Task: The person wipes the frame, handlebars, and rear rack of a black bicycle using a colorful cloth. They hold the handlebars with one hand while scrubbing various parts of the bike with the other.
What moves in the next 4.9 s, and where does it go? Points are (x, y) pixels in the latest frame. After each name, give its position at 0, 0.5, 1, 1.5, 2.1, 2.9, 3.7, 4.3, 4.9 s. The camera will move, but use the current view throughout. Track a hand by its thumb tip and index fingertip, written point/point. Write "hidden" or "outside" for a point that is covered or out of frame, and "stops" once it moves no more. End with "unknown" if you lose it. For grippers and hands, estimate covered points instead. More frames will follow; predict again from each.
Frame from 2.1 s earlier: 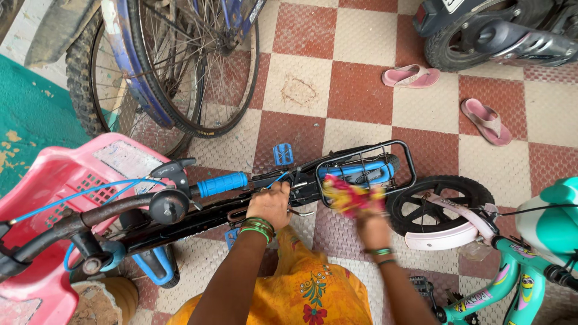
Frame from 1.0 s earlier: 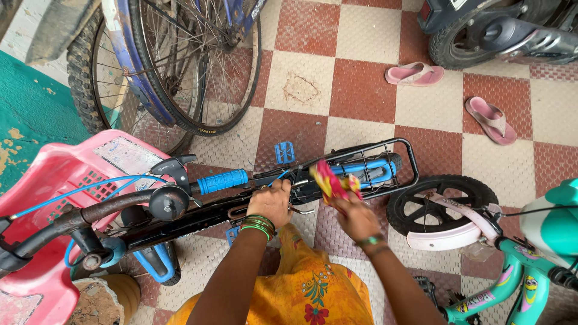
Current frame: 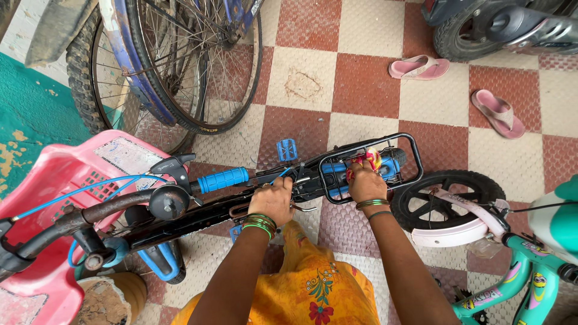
red and yellow cloth: (365, 162) (355, 179) (358, 172) (353, 180) (352, 182) (353, 179) (384, 174) (383, 181) (337, 160)
right hand: (353, 178)/(352, 167) (354, 175)/(359, 167) (341, 190)/(351, 165) (349, 179)/(350, 164) (349, 180)/(349, 166) (353, 185)/(356, 159) (377, 187)/(384, 170) (388, 182)/(381, 173) (334, 179)/(333, 166)

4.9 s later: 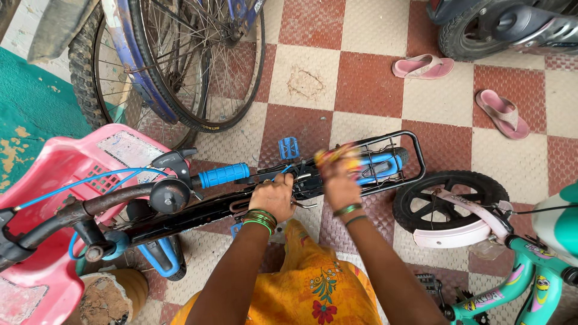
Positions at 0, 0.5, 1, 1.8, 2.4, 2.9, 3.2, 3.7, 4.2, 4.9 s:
red and yellow cloth: (339, 160) (436, 151) (346, 200) (333, 158) (316, 188) (312, 181) (319, 193) (312, 175) (312, 179) (325, 205)
right hand: (336, 178)/(335, 166) (427, 163)/(425, 145) (345, 220)/(346, 199) (323, 181)/(324, 167) (315, 211)/(312, 195) (308, 204)/(309, 185) (320, 216)/(323, 195) (297, 204)/(307, 182) (303, 206)/(309, 184) (323, 227)/(317, 207)

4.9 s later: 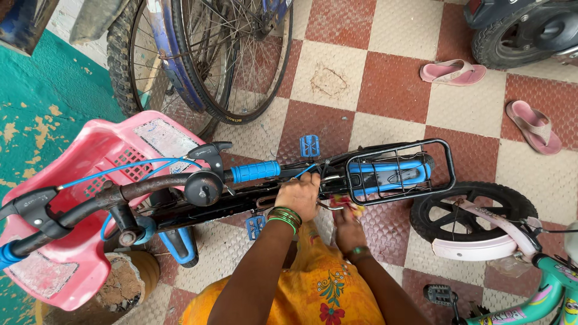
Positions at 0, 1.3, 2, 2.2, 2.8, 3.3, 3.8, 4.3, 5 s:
red and yellow cloth: (345, 205) (327, 185) (361, 230) (388, 218) (369, 149) (442, 149) (430, 190) stops
right hand: (341, 227)/(337, 206) (317, 208)/(314, 201) (365, 226)/(370, 223) (396, 228)/(401, 212) (368, 167)/(360, 153) (442, 147)/(447, 137) (431, 186)/(443, 189) (429, 191)/(437, 192) (430, 190)/(433, 191)

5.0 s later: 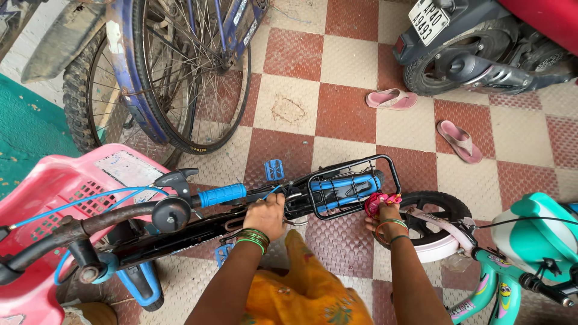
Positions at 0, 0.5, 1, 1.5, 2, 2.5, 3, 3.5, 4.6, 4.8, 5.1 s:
red and yellow cloth: (380, 202) (383, 201) (386, 203) (363, 139) (336, 167) (371, 163) (337, 174) (325, 168) (308, 165) (295, 176) (298, 162)
left hand: (283, 221)/(276, 202) (285, 222)/(278, 202) (285, 220)/(279, 198) (285, 226)/(283, 205) (282, 226)/(282, 206) (280, 222)/(283, 196) (283, 221)/(288, 201) (277, 225)/(287, 203) (276, 229)/(285, 204) stops
right hand: (382, 202)/(385, 203) (385, 202)/(387, 202) (387, 203)/(389, 203) (356, 150)/(363, 145) (330, 173)/(339, 170) (358, 166)/(367, 166) (327, 172)/(332, 167) (329, 171)/(327, 175) (315, 168)/(311, 172) (299, 176)/(288, 181) (297, 163)/(290, 168)

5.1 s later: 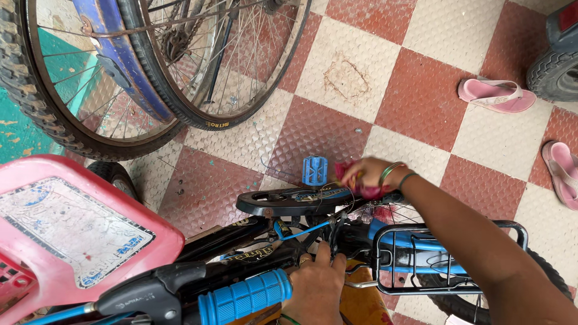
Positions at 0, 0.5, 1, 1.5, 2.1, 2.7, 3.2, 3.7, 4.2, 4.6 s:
red and yellow cloth: (359, 181) (403, 195) (412, 202) (408, 202) (409, 200) (477, 190) (475, 251) (489, 248) (501, 257) (402, 243)
left hand: (325, 317)/(335, 260) (325, 315)/(337, 259) (326, 313)/(338, 261) (328, 311)/(338, 259) (327, 306)/(335, 265) (321, 308)/(337, 265) outside/(330, 274) (329, 313)/(337, 264) (331, 315)/(341, 257) (332, 321)/(351, 258)
right hand: (357, 183)/(345, 186) (397, 184)/(399, 181) (390, 196)/(407, 187) (398, 198)/(406, 188) (401, 196)/(404, 191) (488, 183)/(486, 183) (435, 277)/(464, 256) (441, 277)/(471, 255) (458, 293)/(484, 265) (405, 253)/(405, 231)

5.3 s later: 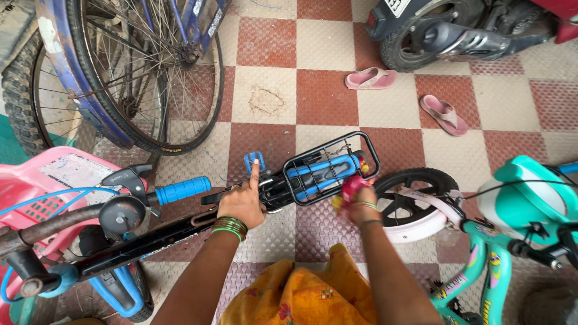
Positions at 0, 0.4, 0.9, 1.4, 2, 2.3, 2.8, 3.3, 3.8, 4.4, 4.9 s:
red and yellow cloth: (352, 191) (309, 206) (304, 205) (348, 181) (316, 198) (338, 190) (338, 187) (317, 197) (388, 153) (311, 143) (321, 172)
left hand: (260, 208)/(251, 161) (261, 210)/(252, 162) (256, 207)/(246, 158) (253, 203)/(243, 154) (248, 192)/(243, 149) (247, 194)/(240, 150) (249, 194)/(242, 149) (251, 194)/(243, 151) (254, 199)/(244, 154) (253, 204)/(245, 159) (255, 204)/(246, 160)
right hand: (358, 180)/(358, 182) (308, 189)/(306, 191) (321, 192)/(318, 192) (342, 176)/(348, 172) (314, 201)/(317, 199) (340, 188)/(342, 178) (337, 183)/(339, 179) (314, 190)/(314, 191) (391, 163)/(397, 152) (310, 155)/(307, 154) (322, 181)/(327, 168)

